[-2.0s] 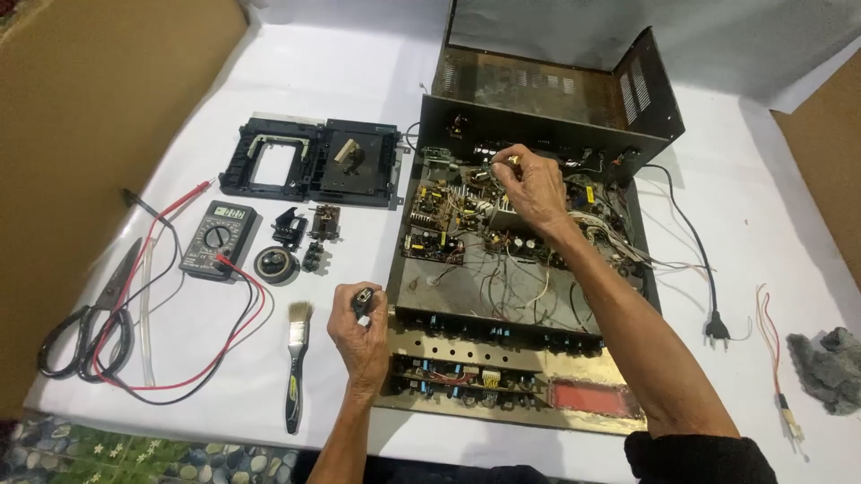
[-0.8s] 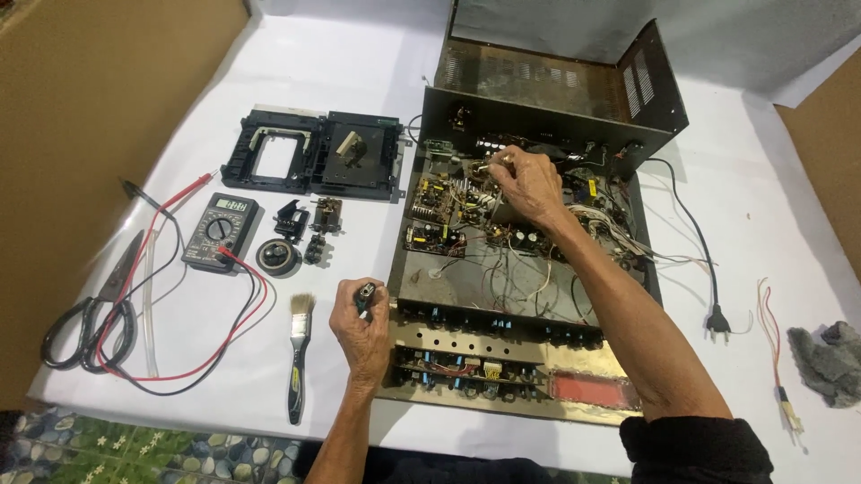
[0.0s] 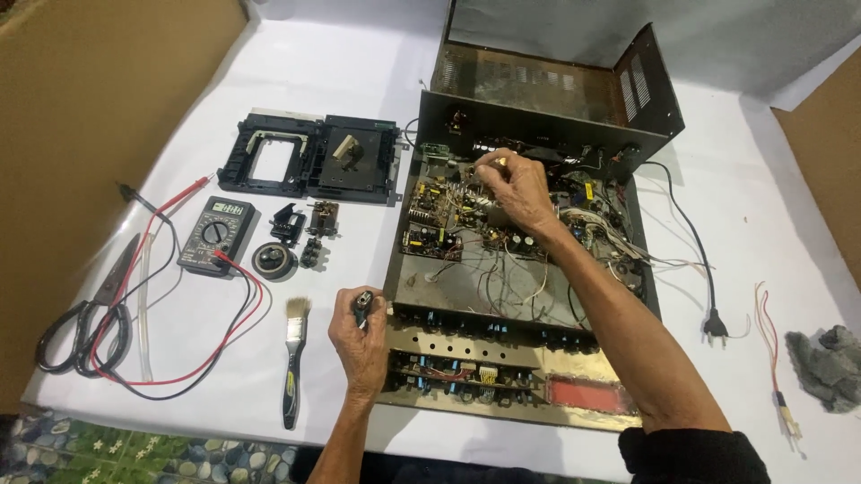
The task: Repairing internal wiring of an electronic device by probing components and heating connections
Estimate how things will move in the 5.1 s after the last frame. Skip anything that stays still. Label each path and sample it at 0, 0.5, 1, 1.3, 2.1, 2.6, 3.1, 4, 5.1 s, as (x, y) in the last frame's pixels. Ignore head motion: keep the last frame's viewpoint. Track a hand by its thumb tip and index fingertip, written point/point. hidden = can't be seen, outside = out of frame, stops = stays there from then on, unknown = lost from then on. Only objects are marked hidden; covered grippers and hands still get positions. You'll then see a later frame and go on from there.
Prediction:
tester screwdriver with brass cap: (494, 165) (445, 176) (447, 180) (452, 178) (451, 180) (449, 185) (449, 191) (454, 195) (473, 201)
right hand: (479, 171)/(477, 165) (435, 186)/(435, 178) (437, 188)/(437, 180) (444, 182)/(439, 183) (441, 183)/(438, 186) (437, 188)/(435, 190) (442, 193)/(441, 196) (445, 199)/(443, 200) (466, 205)/(462, 203)

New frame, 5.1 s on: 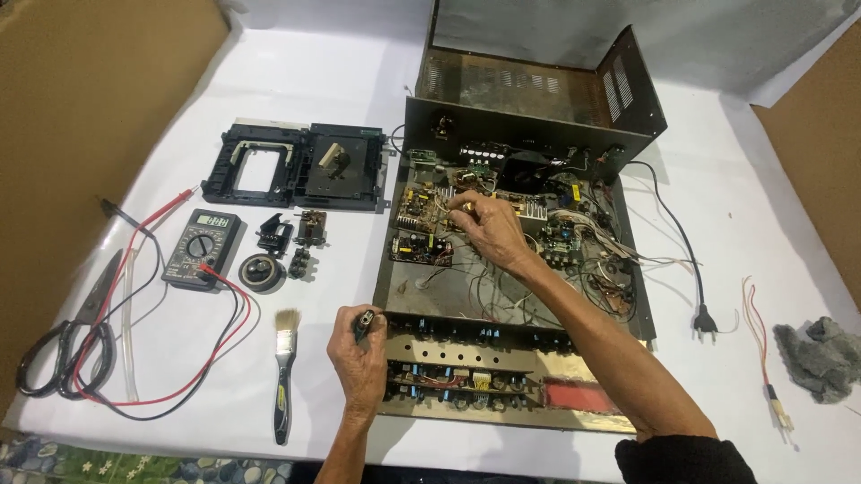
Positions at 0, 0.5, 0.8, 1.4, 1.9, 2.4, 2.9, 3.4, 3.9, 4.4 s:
dark teal lighter: (363, 324) (360, 326) (353, 339) (360, 349) (361, 343) (361, 346) (379, 277) (375, 269) (365, 270) (359, 268)
tester screwdriver with brass cap: (461, 207) (486, 210) (523, 212) (498, 222) (501, 224) (501, 226) (507, 224) (574, 204) (611, 201) (629, 229)
left hand: (379, 314)/(377, 313) (376, 315)/(374, 312) (367, 326)/(368, 320) (373, 335)/(375, 332) (375, 333)/(373, 329) (374, 333)/(374, 330) (389, 278)/(390, 276) (393, 276)/(377, 275) (383, 276)/(374, 273) (381, 271)/(370, 272)
right hand: (454, 211)/(450, 209) (477, 216)/(469, 211) (516, 212)/(508, 212) (489, 225)/(482, 219) (490, 227)/(484, 222) (492, 228)/(487, 221) (497, 226)/(493, 221) (568, 187)/(554, 219) (603, 176)/(595, 183) (609, 211)/(608, 219)

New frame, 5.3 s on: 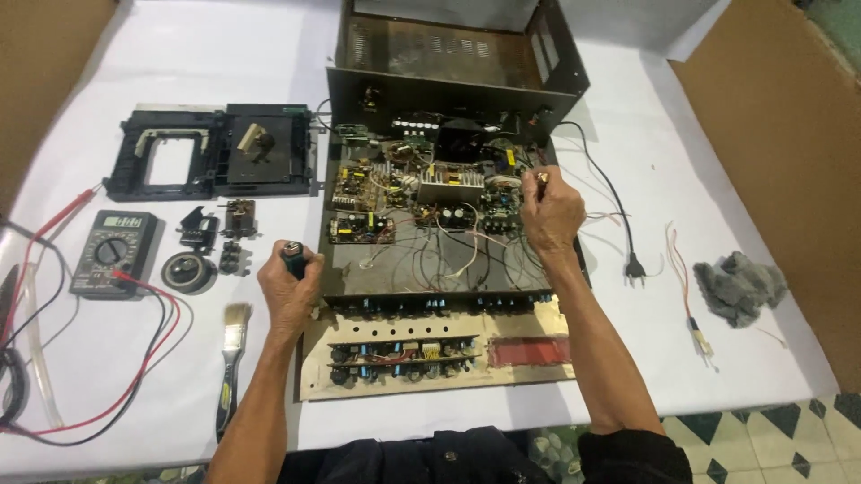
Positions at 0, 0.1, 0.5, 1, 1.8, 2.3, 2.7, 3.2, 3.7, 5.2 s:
tester screwdriver with brass cap: (541, 184) (541, 186) (544, 189) (539, 189) (528, 171) hidden hidden hidden hidden (606, 178)
right hand: (526, 175)/(533, 179) (526, 177)/(533, 183) (527, 180)/(534, 183) (523, 181)/(529, 187) (523, 173)/(523, 175) (507, 203)/(508, 194) (508, 206)/(507, 196) (507, 198)/(505, 196) (507, 203)/(503, 192) (581, 160)/(590, 169)

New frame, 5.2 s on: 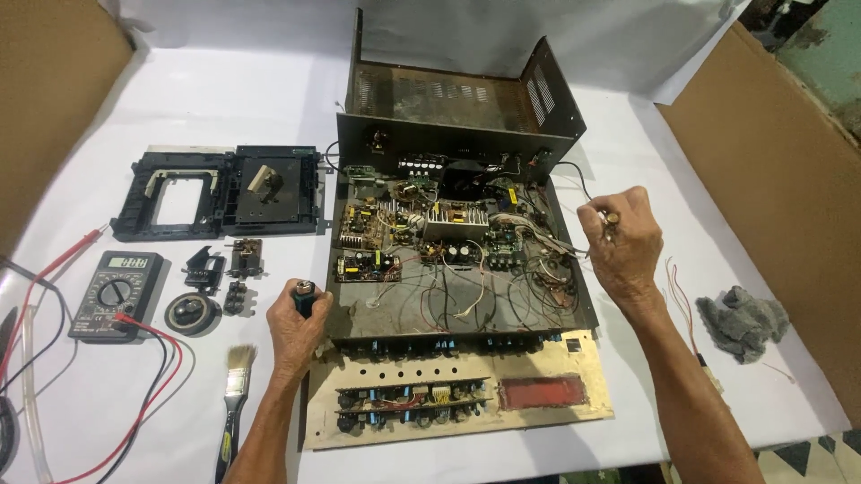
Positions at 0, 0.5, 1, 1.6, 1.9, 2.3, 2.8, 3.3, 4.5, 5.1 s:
tester screwdriver with brass cap: (608, 223) (595, 237) (551, 223) (547, 223) (542, 227) (540, 224) (582, 228) (651, 313) (556, 318) (539, 313)
right hand: (584, 205)/(592, 213) (571, 226)/(564, 234) (531, 222)/(532, 218) (524, 223)/(524, 219) (521, 230)/(522, 224) (518, 229)/(519, 224) (556, 227)/(555, 222) (640, 306)/(642, 298) (533, 321)/(536, 313) (529, 317)/(531, 313)

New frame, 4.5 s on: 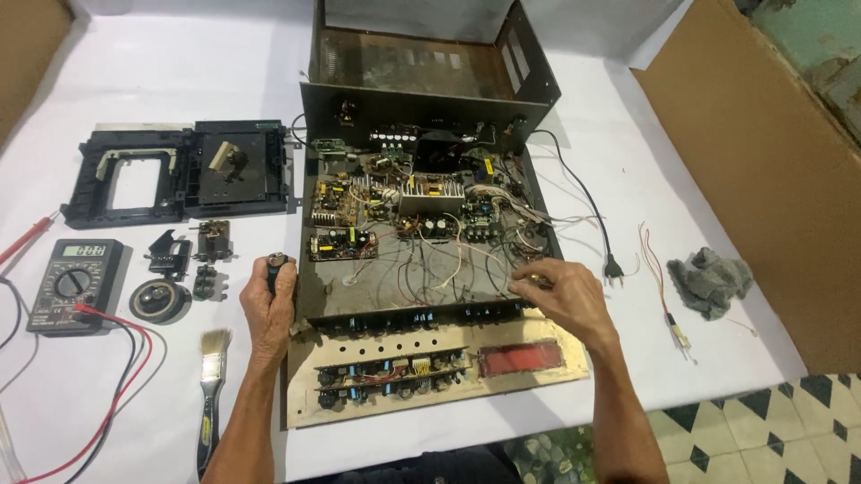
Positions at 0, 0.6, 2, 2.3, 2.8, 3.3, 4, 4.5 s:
dark teal lighter: (274, 268) (278, 266) (275, 265) (276, 265) (277, 267) (270, 250) (279, 253) (279, 253)
tester screwdriver with brass cap: (535, 281) (519, 277) (612, 280) (568, 298) (525, 280) (434, 164) (448, 173) (443, 177)
left hand: (287, 262)/(290, 263) (288, 262)/(292, 263) (287, 263)/(291, 265) (287, 262)/(292, 265) (287, 262)/(293, 267) (276, 246)/(282, 243) (284, 251)/(291, 248) (282, 251)/(291, 244)
right hand: (513, 286)/(516, 278) (509, 282)/(511, 278) (582, 279)/(580, 283) (544, 297)/(542, 285) (502, 277)/(500, 278) (405, 175)/(416, 173) (427, 179)/(429, 184) (425, 179)/(427, 187)

